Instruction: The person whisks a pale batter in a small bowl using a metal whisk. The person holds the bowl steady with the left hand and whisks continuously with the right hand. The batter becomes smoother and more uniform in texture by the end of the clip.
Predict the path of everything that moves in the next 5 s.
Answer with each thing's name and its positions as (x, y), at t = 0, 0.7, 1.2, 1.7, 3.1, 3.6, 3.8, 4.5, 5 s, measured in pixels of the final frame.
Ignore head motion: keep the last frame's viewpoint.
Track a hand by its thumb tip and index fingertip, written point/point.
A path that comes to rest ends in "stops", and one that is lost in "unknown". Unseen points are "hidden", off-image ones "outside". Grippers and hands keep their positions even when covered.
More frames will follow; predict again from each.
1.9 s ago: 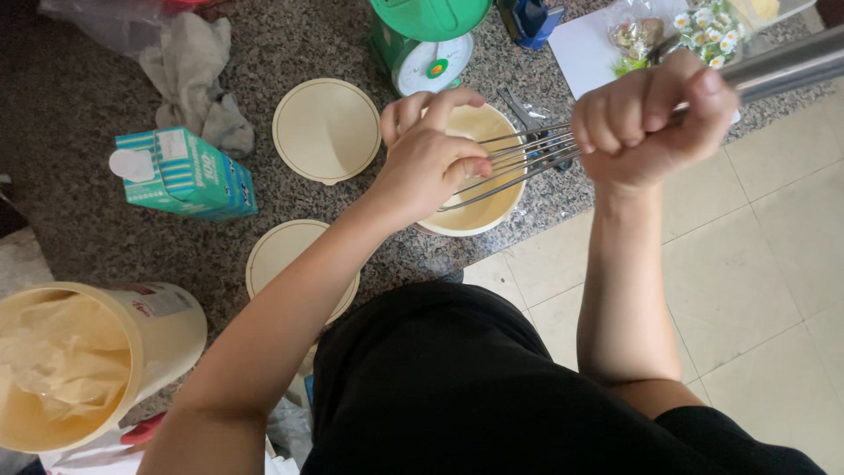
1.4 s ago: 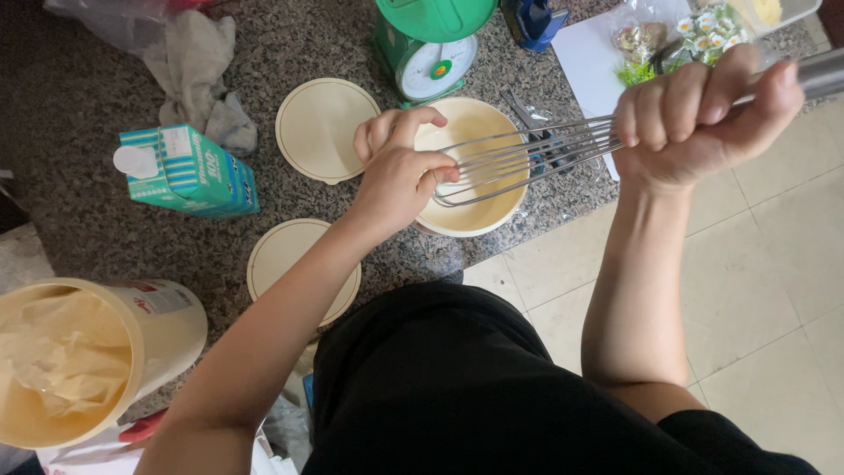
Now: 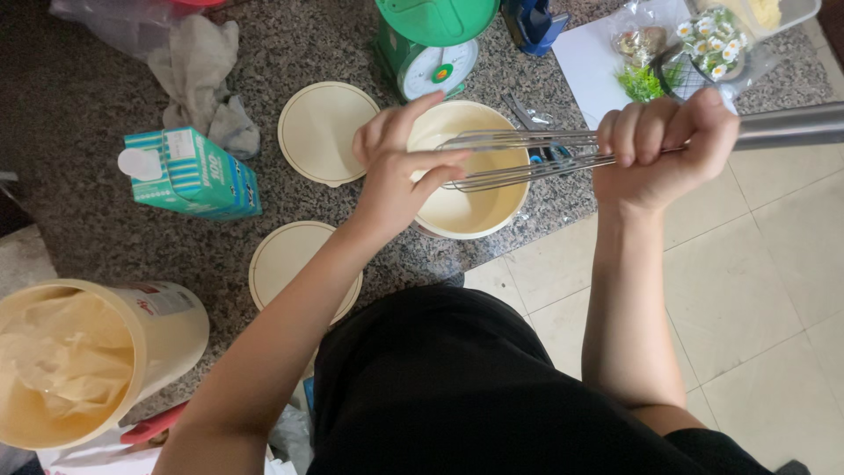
metal balloon whisk: (633, 144) (619, 140) (637, 131) (641, 117) (649, 133) (638, 141) (631, 144) (627, 134) (653, 133)
left hand: (464, 174)/(469, 153) (483, 161)/(494, 164) (447, 163)/(446, 160) (443, 164)/(439, 160) (448, 172)/(447, 167) (470, 158)/(475, 144) (492, 150)/(496, 147) (483, 163)/(485, 160) (445, 172)/(441, 166)
right hand: (719, 95)/(676, 159) (682, 98)/(655, 142) (771, 75)/(709, 133) (742, 63)/(693, 111) (780, 75)/(725, 132) (720, 96)/(696, 138) (694, 111)/(679, 145) (679, 106)/(672, 140) (784, 83)/(747, 113)

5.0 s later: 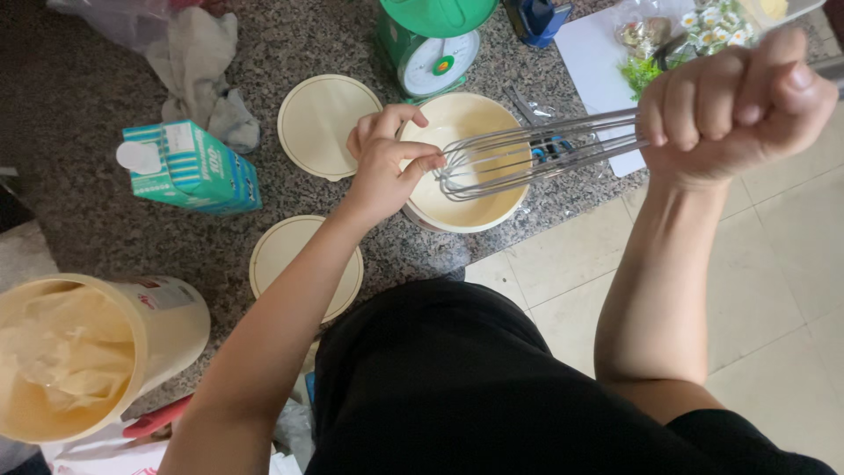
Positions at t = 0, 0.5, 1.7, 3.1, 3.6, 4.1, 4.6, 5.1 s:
metal balloon whisk: (653, 124) (644, 117) (645, 113) (625, 116) (644, 116) (641, 123) (641, 136) (630, 101)
left hand: (443, 166)/(439, 160) (439, 154)/(437, 140) (466, 161)/(470, 158) (494, 168)/(493, 161) (461, 178)/(456, 172) (453, 171)/(454, 157) (478, 157)/(480, 150) (469, 144)/(467, 145)
right hand: (785, 71)/(748, 103) (753, 53)/(707, 123) (768, 50)/(711, 118) (683, 60)/(661, 119) (751, 51)/(713, 117) (757, 62)/(719, 121) (718, 96)/(701, 129) (719, 44)/(692, 100)

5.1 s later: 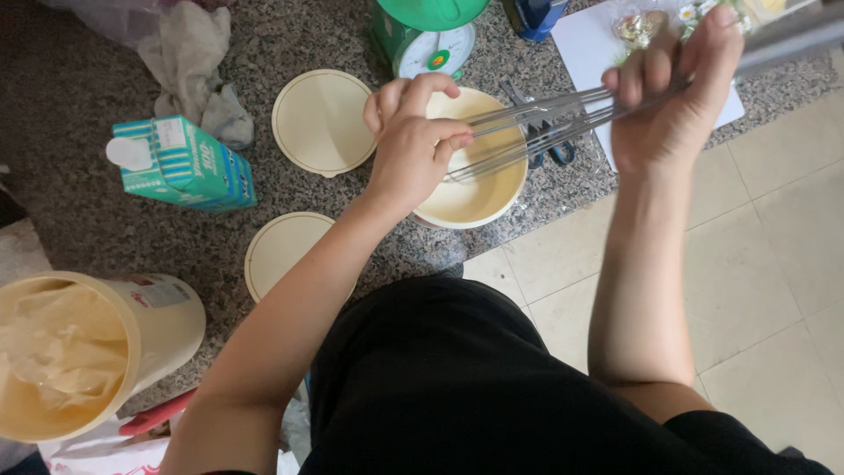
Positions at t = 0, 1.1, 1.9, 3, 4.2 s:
metal balloon whisk: (633, 98) (582, 99) (614, 123) (587, 97) (546, 71)
left hand: (470, 142)/(468, 142) (395, 168)/(397, 146) (420, 152)/(369, 111) (407, 147)/(381, 121) (406, 154)/(375, 128)
right hand: (723, 40)/(696, 97) (606, 35)/(606, 94) (644, 70)/(642, 99) (620, 27)/(605, 82) (564, 8)/(570, 46)

